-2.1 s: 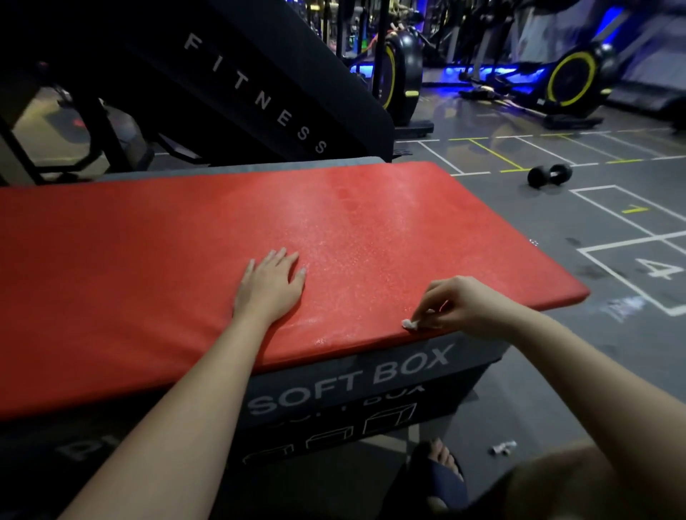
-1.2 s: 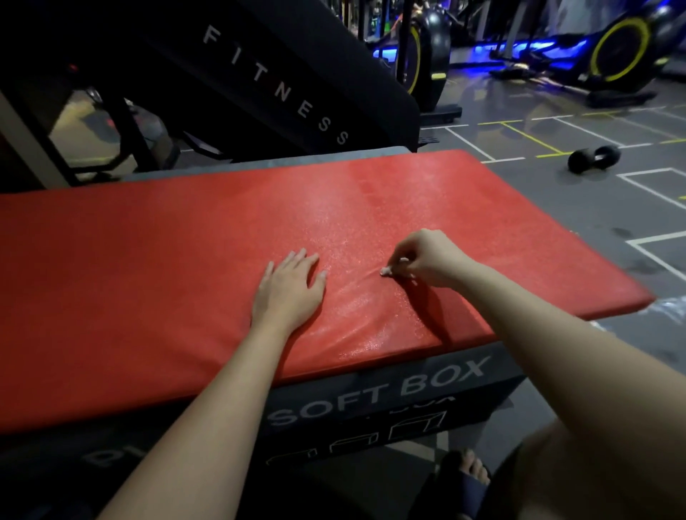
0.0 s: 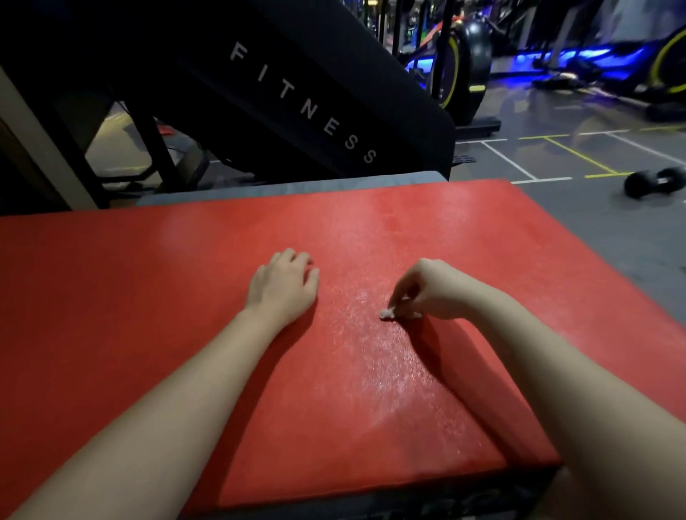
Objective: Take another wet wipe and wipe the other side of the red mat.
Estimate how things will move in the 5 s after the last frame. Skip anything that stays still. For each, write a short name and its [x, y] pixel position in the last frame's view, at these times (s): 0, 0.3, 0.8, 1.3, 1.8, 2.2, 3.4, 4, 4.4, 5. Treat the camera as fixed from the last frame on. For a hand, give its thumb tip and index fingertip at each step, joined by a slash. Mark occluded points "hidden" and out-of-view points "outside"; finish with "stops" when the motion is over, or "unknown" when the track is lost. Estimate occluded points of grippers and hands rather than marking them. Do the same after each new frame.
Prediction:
small crumpled white wet wipe: [388, 314] [381, 284] [371, 248] [363, 213] [354, 190] [342, 200] [358, 244] [359, 266] [366, 282] [366, 296]
left hand: [313, 269]/[307, 263] [312, 260]/[303, 239] [311, 256]/[301, 232] [309, 253]/[300, 230] [308, 252]/[302, 229] [306, 253]/[301, 231] [306, 254]/[295, 231] [304, 255]/[294, 234] [304, 256]/[294, 235] [306, 257]/[301, 232]
right hand: [388, 315]/[391, 307] [376, 285]/[386, 284] [369, 251]/[376, 249] [360, 214]/[369, 214] [354, 191]/[360, 191] [343, 202]/[348, 202] [357, 242]/[361, 244] [362, 266]/[367, 267] [368, 282]/[371, 282] [367, 296]/[371, 292]

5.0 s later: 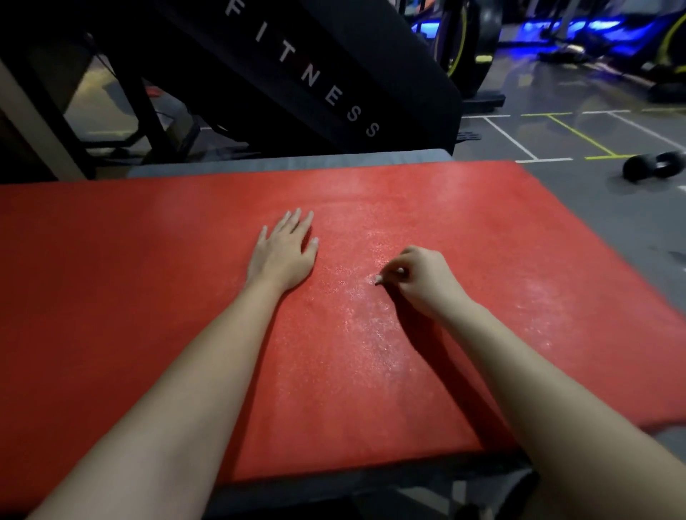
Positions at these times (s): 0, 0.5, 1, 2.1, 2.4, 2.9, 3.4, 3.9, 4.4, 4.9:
small crumpled white wet wipe: [378, 280] [399, 321] [419, 394] [404, 422] [372, 335] [366, 315] [362, 298] [351, 261] [349, 212] [347, 188]
left hand: [315, 238]/[310, 211] [299, 300]/[284, 272] [294, 311]/[277, 281] [291, 311]/[276, 282] [291, 311]/[277, 281] [291, 312]/[278, 281] [275, 252]/[272, 229] [273, 251]/[268, 226] stops
right hand: [379, 280]/[383, 276] [397, 324]/[403, 317] [421, 396]/[424, 392] [410, 424]/[408, 415] [370, 338]/[377, 331] [363, 318]/[370, 314] [362, 297]/[370, 293] [347, 259]/[355, 255] [346, 213]/[355, 212] [344, 190]/[351, 188]

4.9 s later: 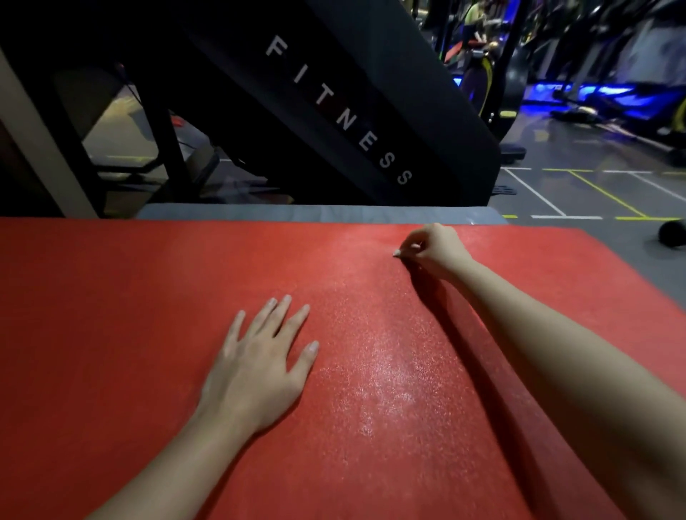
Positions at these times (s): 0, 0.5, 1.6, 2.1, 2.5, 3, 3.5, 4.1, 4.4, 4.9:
small crumpled white wet wipe: [398, 253] [386, 234] [384, 279] [392, 303] [408, 368] [430, 449] outside outside outside outside
left hand: [313, 341]/[306, 297] [313, 340]/[306, 298] [314, 340]/[306, 298] [312, 338]/[304, 297] [313, 337]/[303, 299] [309, 338]/[295, 294] [304, 347]/[294, 314] [256, 502]/[241, 420] [259, 508]/[240, 421] [259, 511]/[214, 417]
right hand: [394, 255]/[402, 253] [386, 236]/[390, 234] [385, 281]/[389, 277] [392, 305]/[398, 301] [410, 376]/[414, 368] [429, 458]/[437, 443] outside outside outside outside

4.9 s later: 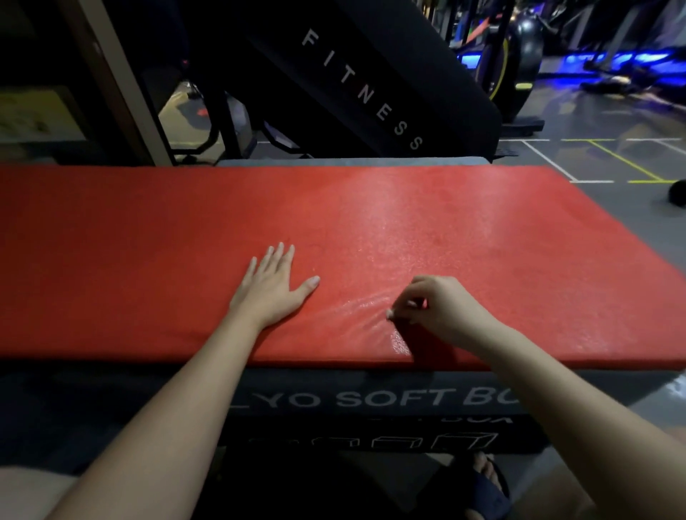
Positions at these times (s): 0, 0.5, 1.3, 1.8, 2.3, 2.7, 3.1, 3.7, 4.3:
small crumpled white wet wipe: [390, 314] [380, 283] [380, 260] [377, 216] [378, 193] [373, 175] [367, 164] [362, 169] [353, 200]
left hand: [315, 276]/[289, 245] [317, 273]/[294, 251] [303, 235]/[294, 214] stops
right hand: [390, 314]/[394, 311] [379, 286]/[385, 282] [377, 261]/[384, 258] [374, 218]/[380, 214] [382, 192]/[382, 192] [376, 175]/[377, 176] [367, 164]/[370, 165] [362, 169]/[366, 171] [357, 201]/[356, 202]

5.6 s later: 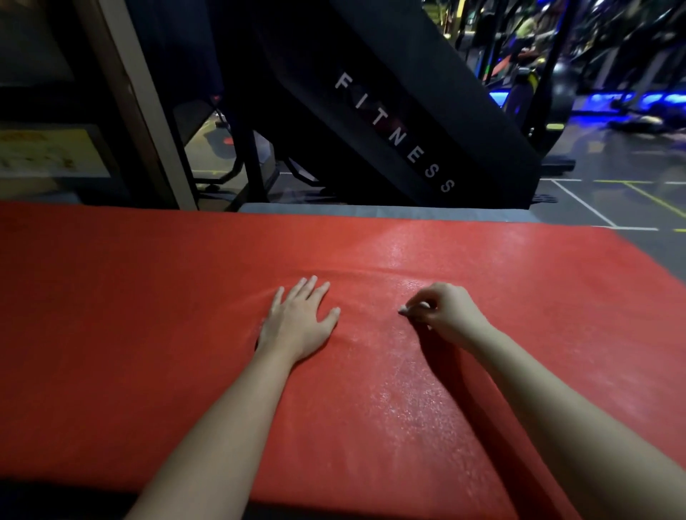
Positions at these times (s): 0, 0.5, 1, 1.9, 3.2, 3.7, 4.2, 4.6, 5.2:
small crumpled white wet wipe: [403, 311] [412, 321] [408, 341] [422, 461] [389, 319] [385, 295] [385, 263] [386, 242] [383, 218]
left hand: [335, 306]/[325, 279] [335, 307]/[324, 281] [335, 308]/[324, 282] [330, 317]/[328, 296] [338, 314]/[330, 286] [338, 312]/[331, 282] stops
right hand: [404, 311]/[409, 308] [410, 319]/[419, 318] [409, 338]/[414, 337] [424, 465]/[425, 455] [392, 317]/[393, 313] [385, 295]/[391, 294] [385, 264]/[391, 261] [384, 243]/[392, 241] [381, 219]/[389, 220]

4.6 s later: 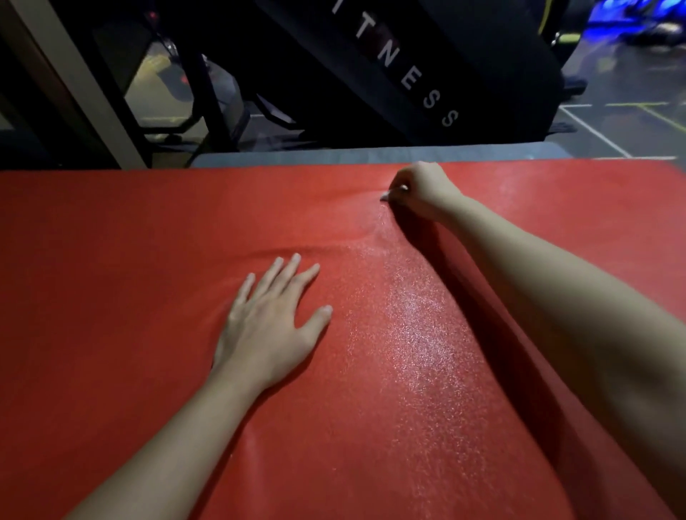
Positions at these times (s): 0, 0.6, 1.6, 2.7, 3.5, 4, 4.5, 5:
small crumpled white wet wipe: [385, 197] [378, 163] [372, 238] [382, 345] outside outside outside outside
red padded mat: [343, 306] [343, 306] [343, 306] [343, 306] [343, 306] [322, 316] [333, 304] [362, 299]
left hand: [327, 306]/[316, 259] [329, 303]/[317, 257] [327, 304]/[317, 258] [326, 299]/[314, 262] [294, 451]/[289, 386] outside/[289, 464] outside/[306, 475] outside/[610, 476]
right hand: [381, 198]/[392, 195] [375, 165]/[386, 166] [371, 239]/[380, 240] [381, 349]/[389, 345] outside/[391, 517] outside outside outside

